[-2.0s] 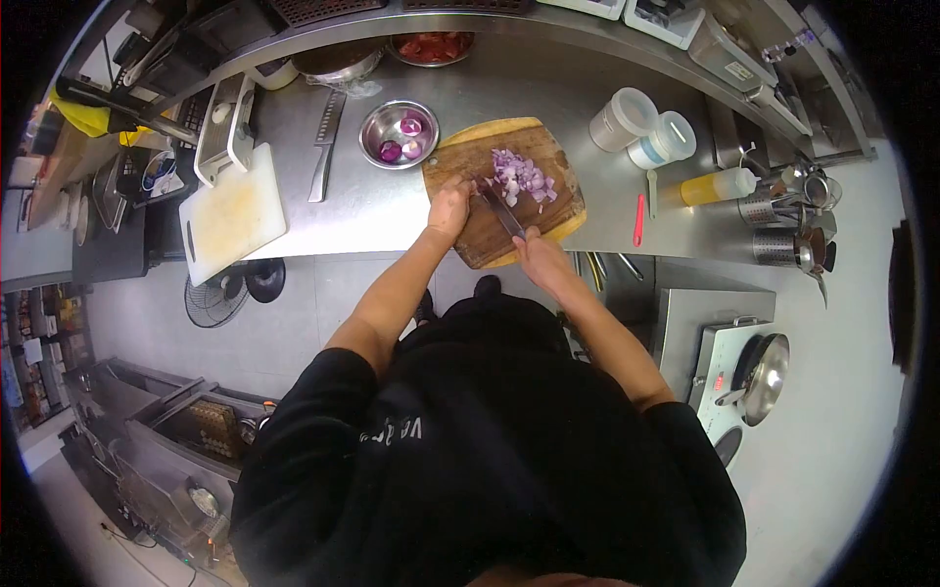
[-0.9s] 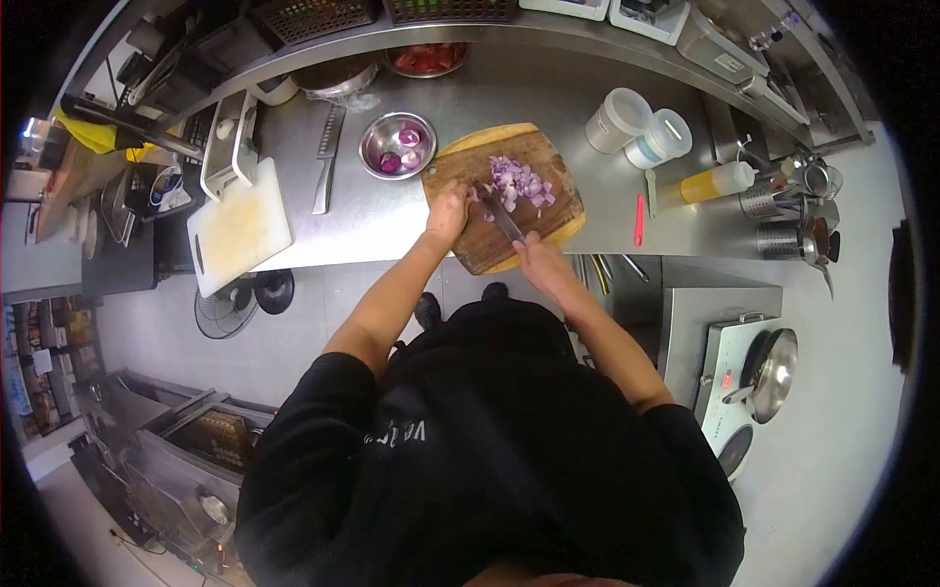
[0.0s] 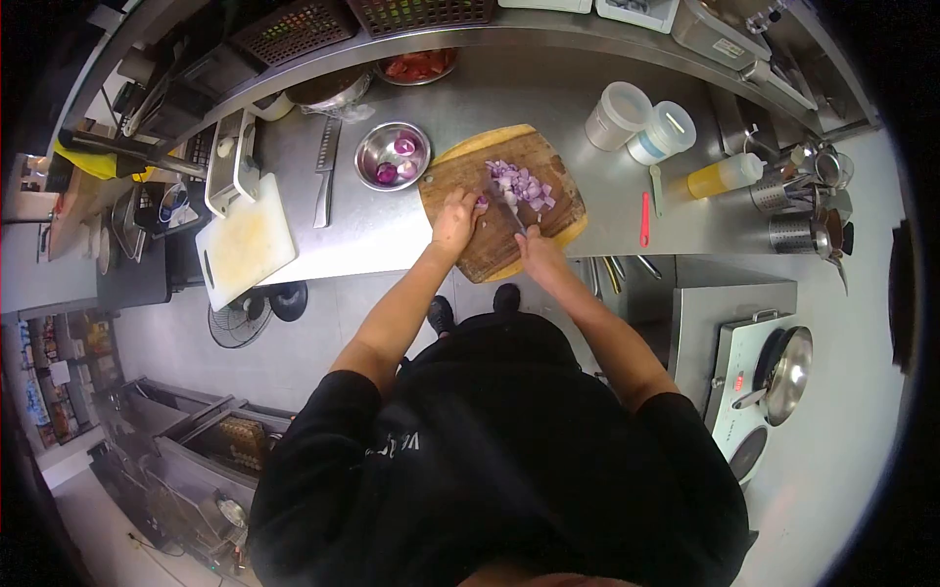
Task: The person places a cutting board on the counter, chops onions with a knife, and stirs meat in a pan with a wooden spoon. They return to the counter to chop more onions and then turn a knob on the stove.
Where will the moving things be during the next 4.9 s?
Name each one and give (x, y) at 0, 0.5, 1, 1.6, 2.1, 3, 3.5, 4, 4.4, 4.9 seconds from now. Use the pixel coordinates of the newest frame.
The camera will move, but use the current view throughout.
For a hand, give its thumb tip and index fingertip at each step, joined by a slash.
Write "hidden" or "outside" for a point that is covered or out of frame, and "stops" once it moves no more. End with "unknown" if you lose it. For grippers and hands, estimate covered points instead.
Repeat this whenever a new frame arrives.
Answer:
kitchen knife with dark blue handle: (515, 216) (501, 210) (499, 214) (496, 212) (509, 213) (503, 219) (508, 198) (501, 214) (527, 211) (564, 221)
left hand: (481, 207)/(477, 191) (482, 204)/(480, 190) (477, 201)/(478, 190) (475, 205)/(477, 193) (481, 206)/(482, 188) (477, 201)/(478, 196) (482, 190)/(481, 186) (447, 207)/(452, 198) (479, 213)/(497, 181) (503, 209)/(537, 191)
right hand: (518, 231)/(532, 236) (508, 233)/(522, 235) (507, 234)/(522, 236) (509, 235)/(524, 237) (515, 228)/(529, 231) (510, 232)/(523, 238) (520, 226)/(533, 231) (519, 236)/(533, 234) (544, 226)/(560, 218) (585, 244)/(599, 230)

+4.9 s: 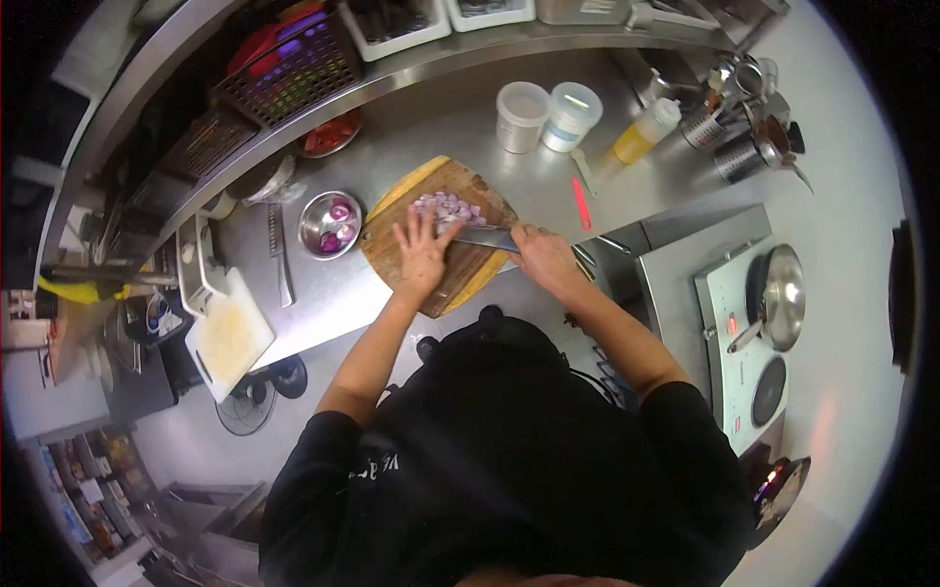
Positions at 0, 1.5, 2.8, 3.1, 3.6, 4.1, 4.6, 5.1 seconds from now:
kitchen knife with dark blue handle: (488, 236) (489, 216) (489, 216) (489, 216) (489, 216) (489, 216) (470, 206) (477, 185)
peeled purple onion half: (329, 242) (329, 242) (329, 242) (329, 242) (329, 242) (329, 242) (329, 242) (371, 246)
left hand: (434, 244)/(459, 217) (428, 246)/(409, 222) (700, 349)/(698, 347) (738, 346)/(756, 323) (733, 282)/(749, 259) (544, 342)/(542, 314) (314, 260)/(311, 254) (333, 234)/(316, 225)
right hand: (517, 250)/(524, 233) (678, 328)/(679, 331) (712, 333)/(701, 329) (716, 331)/(704, 328) (712, 329)/(698, 325) (678, 316)/(665, 310) (501, 227)/(502, 210) (491, 209)/(500, 201)

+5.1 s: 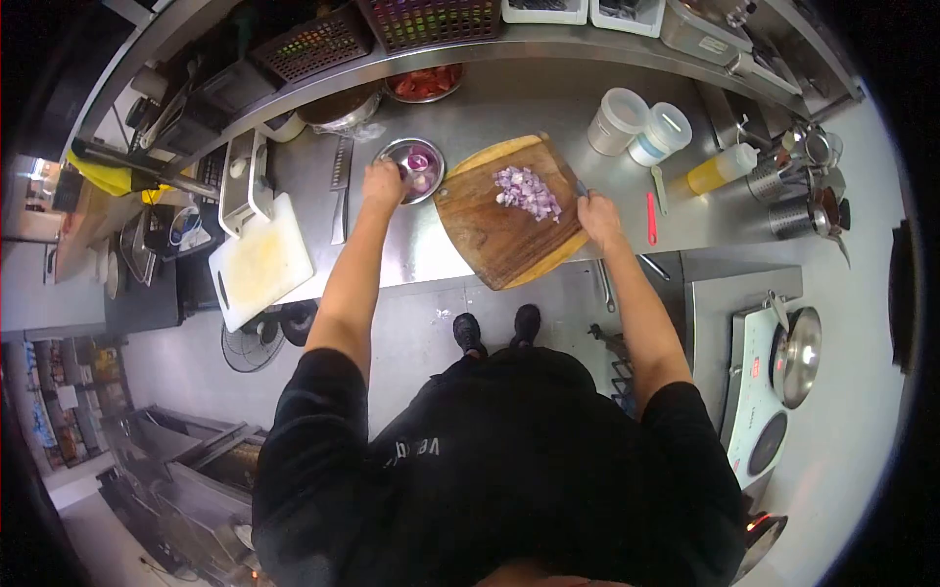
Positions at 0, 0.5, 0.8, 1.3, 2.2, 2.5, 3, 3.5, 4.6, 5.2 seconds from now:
kitchen knife with dark blue handle: (567, 172) (523, 204) (523, 216) (522, 235) (508, 226) (532, 178) (535, 219) (532, 228) stops
peeled purple onion half: (449, 204) (498, 220) (498, 220) (499, 221) (497, 217) (481, 214) (455, 211) stops
left hand: (411, 181)/(393, 168) (507, 227)/(490, 206) (495, 224)/(480, 213) (497, 213)/(495, 215) (500, 217)/(489, 215) (485, 207)/(467, 197) (493, 213)/(488, 192) (498, 215)/(499, 202) stops
right hand: (578, 199)/(586, 194) (537, 227)/(546, 228) (543, 244)/(553, 241) (540, 260)/(550, 260) (520, 247)/(532, 248) (547, 212)/(555, 220) (549, 236)/(560, 239) (547, 244)/(558, 245) stops

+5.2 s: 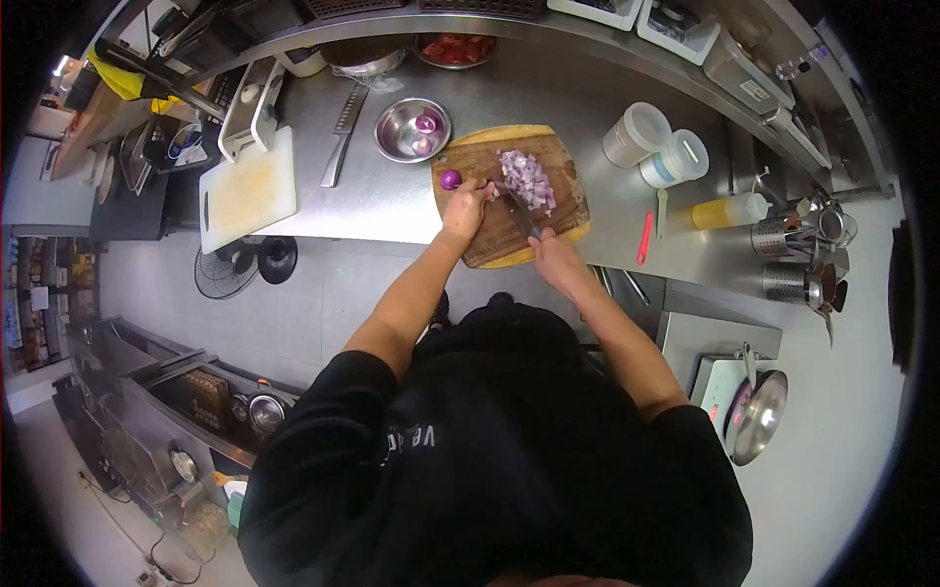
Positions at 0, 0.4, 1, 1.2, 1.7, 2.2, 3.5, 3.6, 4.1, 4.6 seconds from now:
right hand: (531, 233)/(545, 238) (529, 232)/(542, 236) (524, 233)/(538, 236) (528, 238)/(542, 240) (521, 234)/(535, 238) (526, 241)/(539, 245) (522, 245)/(535, 248) (517, 246)/(531, 250) (546, 233)/(558, 240) (528, 227)/(541, 233)

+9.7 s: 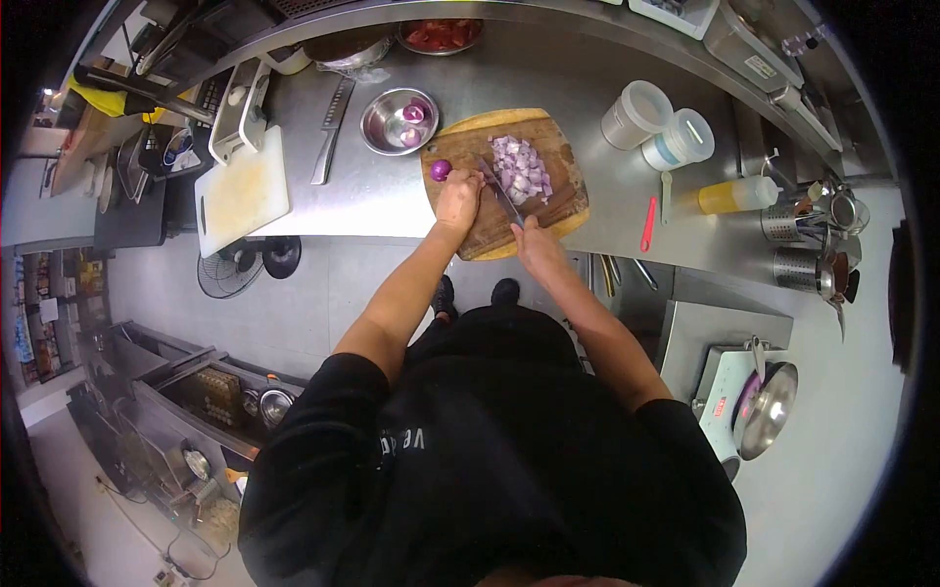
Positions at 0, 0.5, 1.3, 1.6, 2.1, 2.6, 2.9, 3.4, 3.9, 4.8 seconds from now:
kitchen knife with dark blue handle: (504, 198) (509, 198) (516, 189) (527, 167) (510, 176) (555, 188) (550, 182) (515, 201) stops
peeled purple onion half: (441, 170) (441, 170) (441, 170) (441, 170) (456, 177) (471, 184) (476, 183) (484, 180) stops
left hand: (481, 178)/(480, 174) (484, 174)/(481, 176) (490, 170)/(488, 167) (478, 154)/(479, 149) (449, 181)/(453, 162) (516, 183)/(536, 155) (490, 165)/(491, 157) (478, 183)/(482, 166) stops
right hand: (514, 221)/(529, 227) (520, 218)/(533, 228) (525, 207)/(539, 211) (543, 197)/(556, 204) (521, 201)/(534, 210) (559, 201)/(562, 220) (561, 206)/(572, 216) (526, 224)/(541, 228) stops

